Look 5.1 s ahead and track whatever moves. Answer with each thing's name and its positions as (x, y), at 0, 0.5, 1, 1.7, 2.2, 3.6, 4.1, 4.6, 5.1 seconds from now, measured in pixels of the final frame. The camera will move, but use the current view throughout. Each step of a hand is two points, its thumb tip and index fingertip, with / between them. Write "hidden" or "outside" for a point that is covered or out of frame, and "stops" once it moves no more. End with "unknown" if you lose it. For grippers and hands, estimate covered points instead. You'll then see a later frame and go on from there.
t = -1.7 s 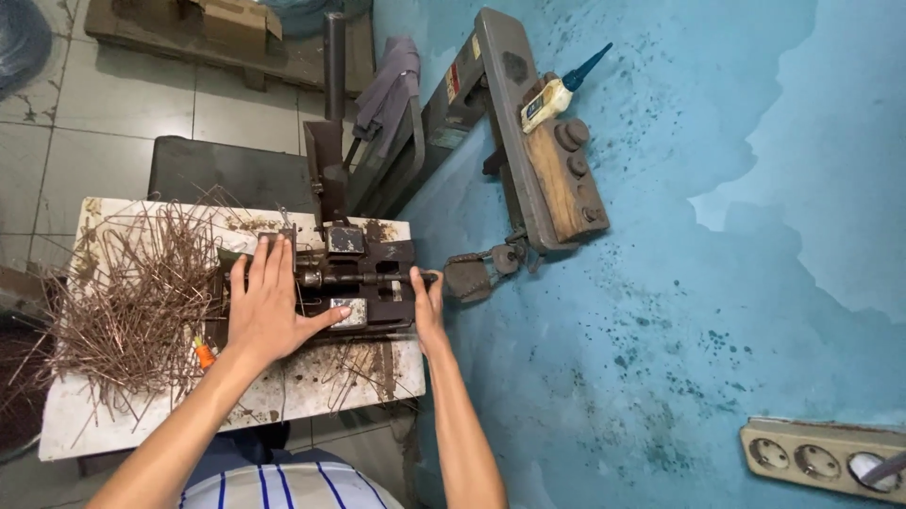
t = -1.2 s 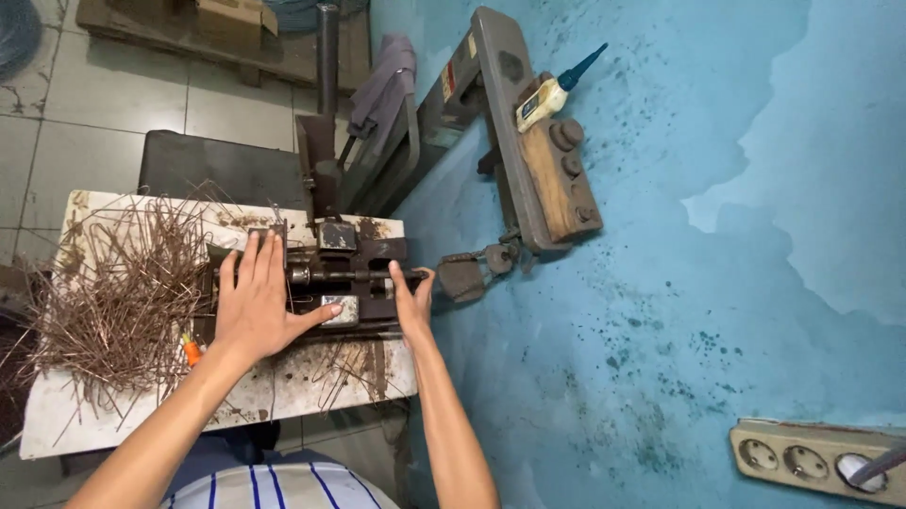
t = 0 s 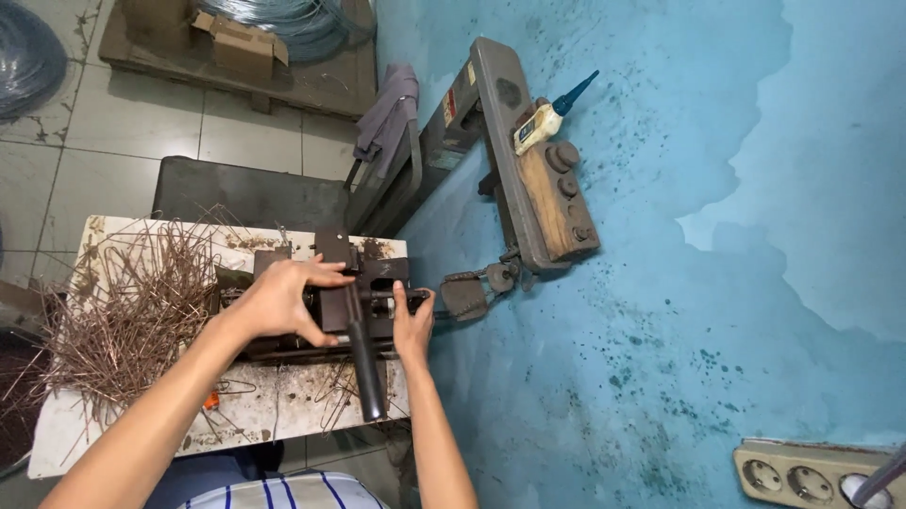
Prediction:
left hand: (334, 344)/(345, 281) (331, 391)/(359, 290) (377, 400)/(363, 397) (370, 399)/(354, 400) stops
right hand: (399, 283)/(411, 291) (405, 352)/(415, 312) (447, 383)/(452, 392) (426, 232)/(438, 211) (457, 364)/(457, 380) (477, 237)/(475, 232) (409, 349)/(420, 313) (489, 257)/(489, 262) (419, 297)/(419, 266)

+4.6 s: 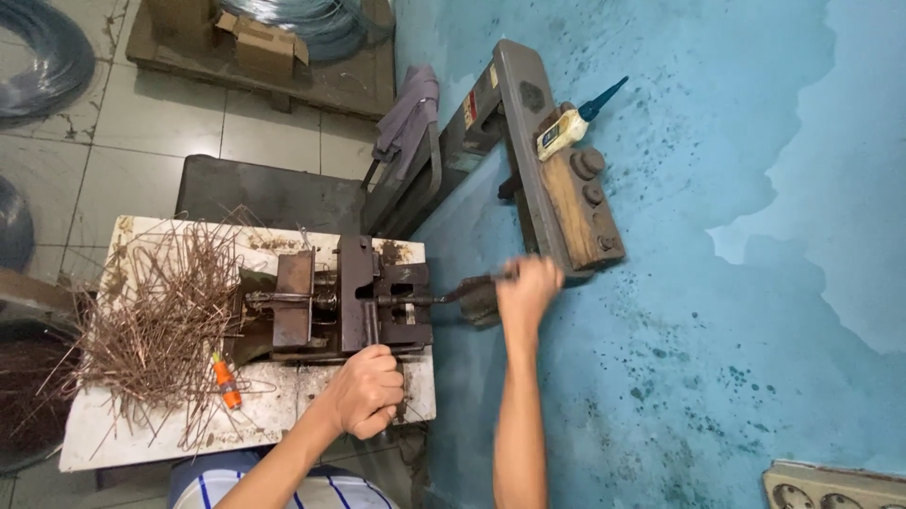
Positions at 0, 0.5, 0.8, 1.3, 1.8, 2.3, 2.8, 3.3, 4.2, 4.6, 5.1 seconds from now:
hinged steel clamp lever: (371, 336) (371, 336) (371, 336) (373, 343) (373, 335) (369, 190) (351, 153) stops
steel crank handle with shaft: (454, 294) (443, 299) (445, 314) (453, 315) (449, 312) (442, 308) (443, 306) (444, 305) (458, 302) stops
left hand: (389, 410)/(377, 408) (390, 407)/(376, 408) (386, 408)/(373, 409) (382, 355)/(395, 293) (340, 354)/(362, 289) (347, 202)/(363, 198) (332, 172)/(330, 192) (343, 246)/(321, 243) (325, 263)/(307, 245) (325, 263)/(304, 245) (309, 236)/(301, 244)
right hand: (512, 264)/(511, 269) (437, 300)/(437, 269) (457, 387)/(453, 380) (489, 360)/(485, 372) (462, 381)/(457, 383) (430, 347)/(434, 332) (440, 292)/(444, 293) (444, 290)/(444, 295) (466, 293)/(460, 297) (456, 292)/(472, 294) (325, 304)/(322, 303)

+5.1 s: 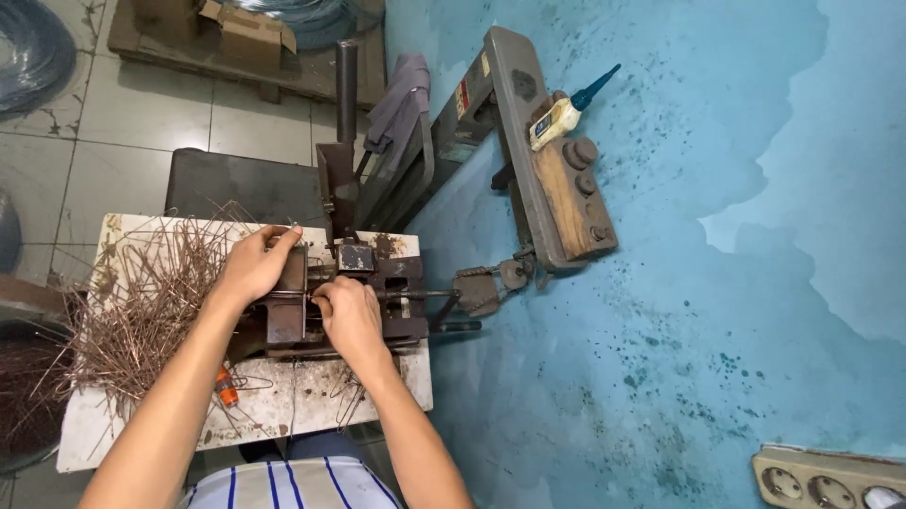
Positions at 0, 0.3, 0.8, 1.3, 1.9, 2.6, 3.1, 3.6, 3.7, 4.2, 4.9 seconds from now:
thin bent copper wire: hidden hidden hidden hidden hidden hidden hidden (185, 241) (185, 234) (309, 280) (331, 288)
left hand: (301, 231)/(293, 239) (298, 228)/(292, 237) (301, 232)/(296, 239) (307, 237)/(300, 241) (237, 227)/(229, 224) (179, 290)/(174, 300) (188, 277)/(189, 280) (198, 238)/(192, 231) (195, 239)/(190, 227) (302, 309)/(294, 286) (273, 323)/(269, 290)
right hand: (319, 299)/(316, 298) (321, 302)/(318, 304) (324, 298)/(322, 300) (330, 311)/(328, 314) (338, 298)/(334, 290) (321, 297)/(325, 289) (319, 297)/(323, 290) (315, 297)/(320, 292) (317, 296)/(319, 288) (338, 307)/(336, 303) (394, 287)/(387, 290)

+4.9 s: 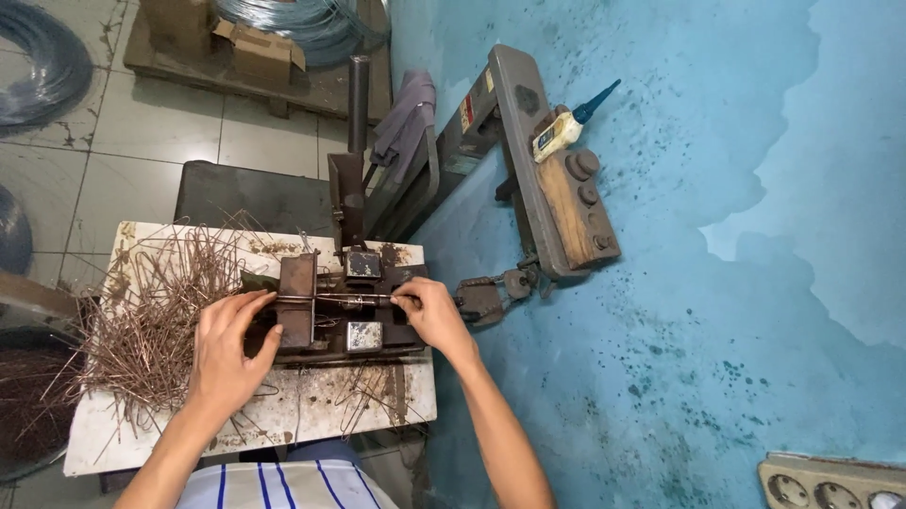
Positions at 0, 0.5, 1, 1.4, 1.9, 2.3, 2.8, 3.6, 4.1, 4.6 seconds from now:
thin bent copper wire: (337, 297) (339, 311) (336, 297) (318, 304) (315, 304) (306, 305) (311, 304) hidden hidden hidden
left hand: (279, 331)/(276, 298) (280, 330)/(276, 298) (274, 333)/(271, 302) (275, 337)/(274, 299) (297, 343)/(302, 302) (298, 341)/(309, 304) (297, 345)/(310, 307) (332, 347)/(310, 298) (319, 353)/(326, 301) (322, 353)/(326, 303)
right hand: (399, 296)/(392, 299) (398, 315)/(391, 320) (398, 299)/(392, 301) (365, 303)/(359, 304) (355, 306)/(350, 306) (355, 317)/(333, 311) (347, 321)/(331, 307) (354, 361)/(364, 335) (448, 294)/(459, 297) (443, 291)/(457, 302)

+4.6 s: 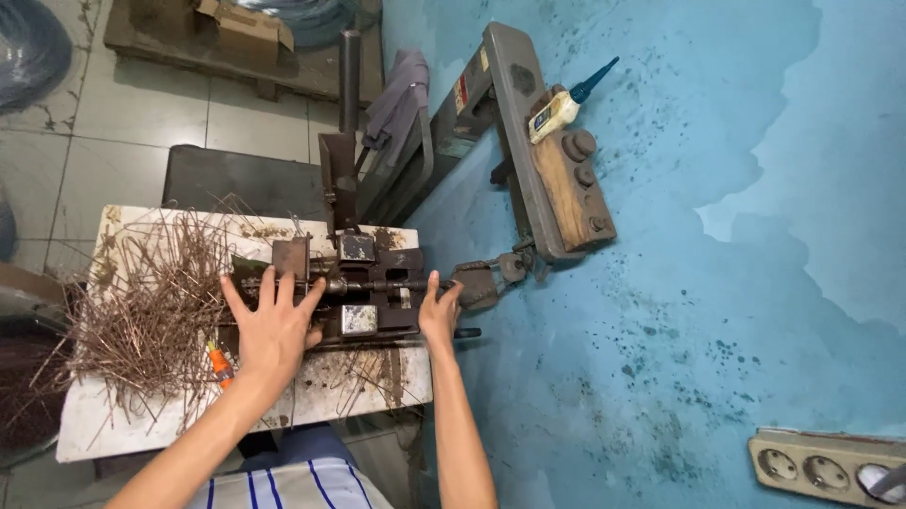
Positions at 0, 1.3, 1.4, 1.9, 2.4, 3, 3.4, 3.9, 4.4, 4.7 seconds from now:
hinged steel clamp lever: (345, 134) (345, 134) (345, 134) (345, 134) (345, 134) (345, 134) (348, 142) (380, 282) (365, 327) (367, 326)
left hand: (316, 335)/(319, 284) (350, 340)/(305, 256) (350, 340)/(304, 258) (355, 337)/(306, 257) (350, 336)/(305, 256) (361, 312)/(300, 244) (357, 127)/(333, 155) (371, 300)/(375, 247) (347, 361)/(364, 283) (412, 436)/(418, 393)
right hand: (438, 273)/(451, 284) (411, 274)/(445, 284) (409, 272)/(438, 275) (413, 273)/(440, 276) (422, 272)/(433, 278) (410, 267)/(442, 271) (407, 271)/(443, 272) (406, 275)/(440, 273) (441, 292)/(435, 275) (429, 334)/(424, 304)

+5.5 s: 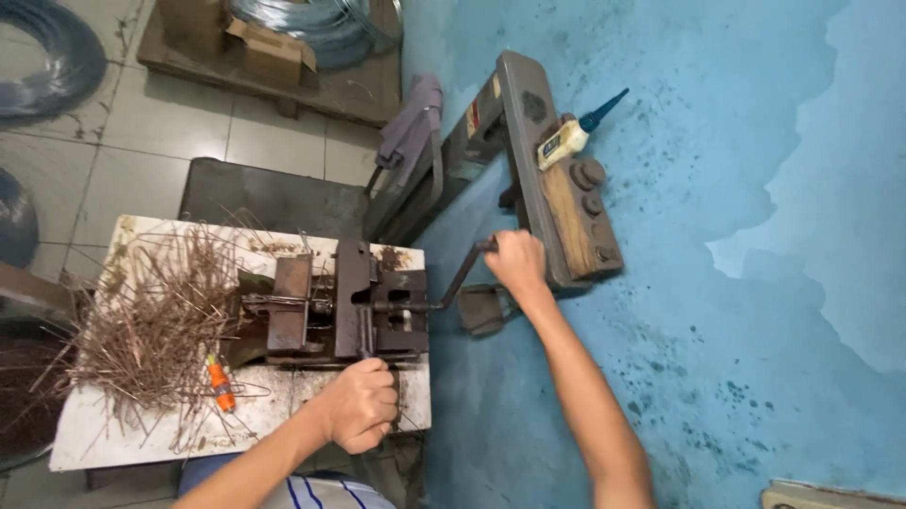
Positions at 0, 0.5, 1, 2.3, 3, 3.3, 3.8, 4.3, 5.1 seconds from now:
steel crank handle with shaft: (450, 294) (439, 313) (450, 299) (439, 306) (450, 294) (439, 311) (456, 318) (453, 297) (446, 295)
right hand: (494, 250)/(497, 253) (420, 368)/(435, 329) (508, 266)/(503, 271) (437, 324)/(438, 279) (487, 231)/(489, 228) (437, 311)/(432, 289) (514, 323)/(509, 339) (493, 247)/(491, 252) (459, 234)/(463, 233)

